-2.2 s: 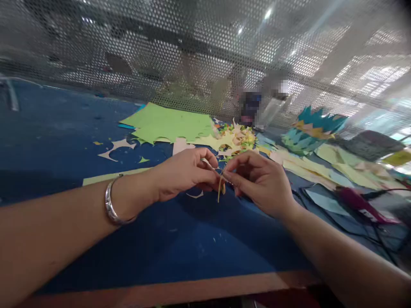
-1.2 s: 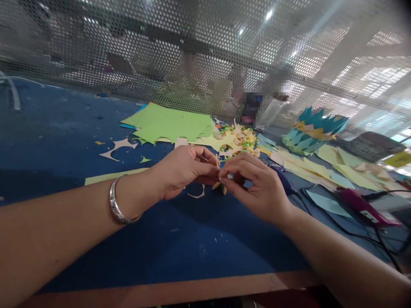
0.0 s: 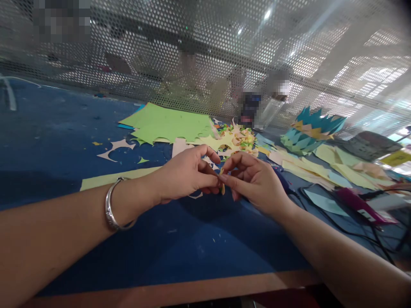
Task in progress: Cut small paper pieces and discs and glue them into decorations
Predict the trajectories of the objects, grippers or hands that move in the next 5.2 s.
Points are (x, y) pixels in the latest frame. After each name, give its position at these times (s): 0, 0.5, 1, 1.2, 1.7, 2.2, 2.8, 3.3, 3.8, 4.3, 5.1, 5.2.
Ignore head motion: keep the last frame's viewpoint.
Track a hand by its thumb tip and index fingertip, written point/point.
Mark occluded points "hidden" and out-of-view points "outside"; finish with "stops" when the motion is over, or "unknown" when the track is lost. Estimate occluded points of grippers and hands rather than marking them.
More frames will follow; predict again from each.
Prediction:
thin yellow paper strip: (221, 173) (222, 172) (221, 175) (221, 176) (219, 173) (210, 159) (210, 158) (210, 161) hidden hidden (209, 187) (208, 188)
thin blue pen refill: hidden hidden hidden hidden hidden (226, 176) (226, 176) (223, 173) (218, 169) (217, 176) (220, 183) (221, 185)
left hand: (225, 183)/(220, 164) (226, 187)/(223, 165) (226, 189)/(224, 168) (224, 191)/(225, 170) (223, 186)/(220, 167) (215, 167)/(210, 158) (214, 168)/(210, 160) (215, 168)/(212, 163) (217, 175)/(214, 171) (216, 182)/(214, 175) (228, 169)/(217, 184) (227, 173)/(214, 188)
right hand: (218, 177)/(226, 172) (220, 177)/(225, 168) (219, 176)/(226, 170) (221, 175)/(226, 170) (226, 170)/(229, 165) (229, 182)/(234, 186) (237, 169)/(242, 168) (236, 176)/(239, 179) (234, 183)/(236, 185) (235, 191)/(232, 189) (229, 188)/(238, 198) (230, 190)/(239, 200)

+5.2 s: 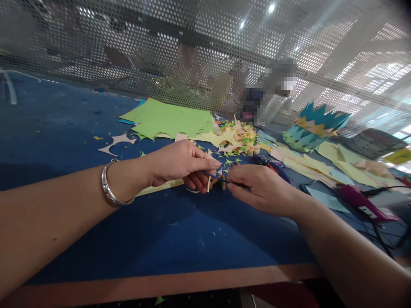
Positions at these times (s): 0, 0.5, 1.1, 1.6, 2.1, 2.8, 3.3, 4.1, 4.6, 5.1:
thin blue pen refill: (222, 179) (222, 182) (221, 177) (221, 178) (221, 178) (219, 180) (218, 178) (222, 168) (222, 167) (217, 162)
left hand: (228, 167)/(215, 182) (220, 179)/(212, 190) (217, 177)/(210, 181) (214, 181)/(210, 181) (216, 182)/(213, 180) (214, 181)/(213, 176) (212, 181)/(209, 172) (219, 166)/(213, 155) (217, 166)/(213, 154) (218, 167)/(213, 152)
right hand: (230, 184)/(239, 194) (231, 185)/(239, 194) (230, 183)/(233, 188) (227, 184)/(231, 189) (229, 182)/(230, 188) (227, 184)/(228, 186) (227, 183)/(227, 186) (232, 173)/(233, 178) stops

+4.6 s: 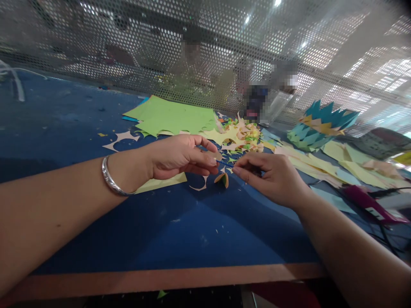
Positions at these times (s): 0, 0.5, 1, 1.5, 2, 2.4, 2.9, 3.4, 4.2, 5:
thin yellow paper strip: hidden hidden hidden hidden (210, 147) (219, 161) (223, 175) (223, 172) (223, 170) hidden
thin blue pen refill: (225, 164) (220, 159) (226, 157) (238, 165) (237, 175) hidden hidden hidden hidden hidden
green and peach folded paper decoration: (222, 179) (222, 179) (222, 179) (222, 179) (222, 179) (222, 179) (222, 179) (222, 179) (222, 179) (228, 168)
left hand: (220, 163)/(216, 151) (221, 164)/(216, 149) (213, 153)/(212, 146) (206, 142)/(204, 136) (214, 151)/(209, 144) (225, 166)/(218, 158) (226, 181)/(222, 167) (227, 178)/(221, 166) (210, 167)/(212, 157) (232, 171)/(233, 167)
right hand: (235, 170)/(234, 175) (236, 169)/(235, 175) (239, 165)/(237, 171) (240, 164)/(241, 171) (237, 173)/(246, 180) (235, 165)/(234, 167) (227, 176)/(223, 176) (230, 172)/(226, 176) (231, 176)/(226, 176) (231, 170)/(229, 165)

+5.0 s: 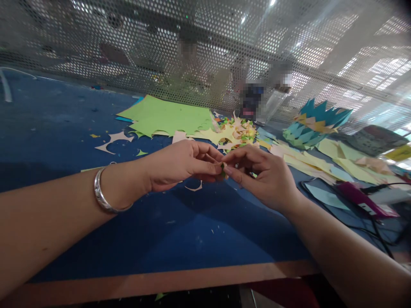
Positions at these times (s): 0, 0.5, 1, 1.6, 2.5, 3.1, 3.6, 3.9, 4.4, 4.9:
green and peach folded paper decoration: (223, 169) (223, 166) (224, 167) (226, 167) (216, 188) (216, 191) (223, 178) (227, 170) stops
left hand: (227, 171)/(228, 167) (224, 169)/(224, 160) (222, 170)/(224, 165) (225, 169)/(223, 163) (220, 181)/(216, 179) (228, 182)/(223, 170) (223, 160)/(222, 157) (215, 161)/(227, 167) (213, 164)/(224, 168) (216, 170)/(222, 169)
right hand: (226, 170)/(224, 165) (227, 166)/(226, 159) (227, 167)/(226, 162) (229, 169)/(226, 164) (224, 186)/(215, 178) (224, 192)/(221, 188) (228, 180)/(224, 176) (232, 173)/(230, 171) stops

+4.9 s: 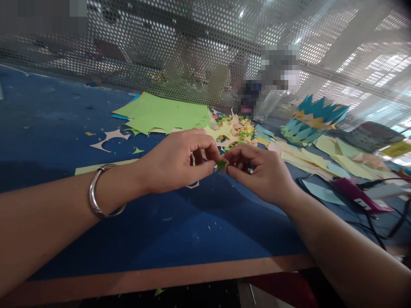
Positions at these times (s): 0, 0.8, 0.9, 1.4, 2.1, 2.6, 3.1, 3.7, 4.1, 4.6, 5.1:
green and peach folded paper decoration: (222, 164) (219, 166) (218, 169) (219, 163) (217, 157) (213, 155) (207, 160) (208, 164) (205, 148) (203, 138) (201, 137)
left hand: (212, 167)/(218, 166) (210, 168)/(217, 170) (209, 170)/(215, 172) (211, 166)/(214, 165) (208, 163)/(210, 164) (206, 157)/(207, 160) (198, 161)/(201, 165) (200, 165)/(201, 170) (200, 149)/(200, 151) (201, 137)/(197, 138) (200, 137)/(195, 136)
right hand: (228, 169)/(225, 166) (224, 171)/(222, 171) (224, 172)/(220, 172) (224, 165)/(218, 163) (223, 161)/(214, 159) (220, 157)/(213, 156) (215, 161)/(208, 163) (215, 166)/(208, 169) (242, 149)/(237, 151) (275, 166)/(281, 165) (276, 176)/(282, 174)

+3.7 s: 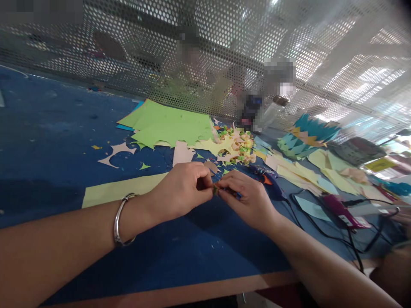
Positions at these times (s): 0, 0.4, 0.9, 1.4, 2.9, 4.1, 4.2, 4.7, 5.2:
green and peach folded paper decoration: (215, 187) (213, 172) (212, 163) (210, 162) (221, 181) (221, 181) (221, 181) (213, 152) (210, 153)
dark blue hot glue gun: (270, 181) (271, 180) (272, 180) (272, 181) (279, 188) (280, 191) (281, 191) (280, 176) (274, 179)
left hand: (208, 188)/(210, 193) (208, 173)/(208, 175) (210, 162)/(205, 162) (209, 162)/(204, 161) (219, 184)/(216, 186) (218, 186)/(215, 186) (218, 186)/(215, 186) (215, 157)/(206, 156) (210, 157)/(206, 156)
right hand: (221, 189)/(215, 192) (246, 173)/(241, 173) (273, 184)/(278, 182) (273, 194)/(278, 190) (264, 201)/(275, 220) (265, 201)/(276, 220) (265, 201)/(275, 218) (268, 187)/(278, 209) (274, 184)/(284, 193)

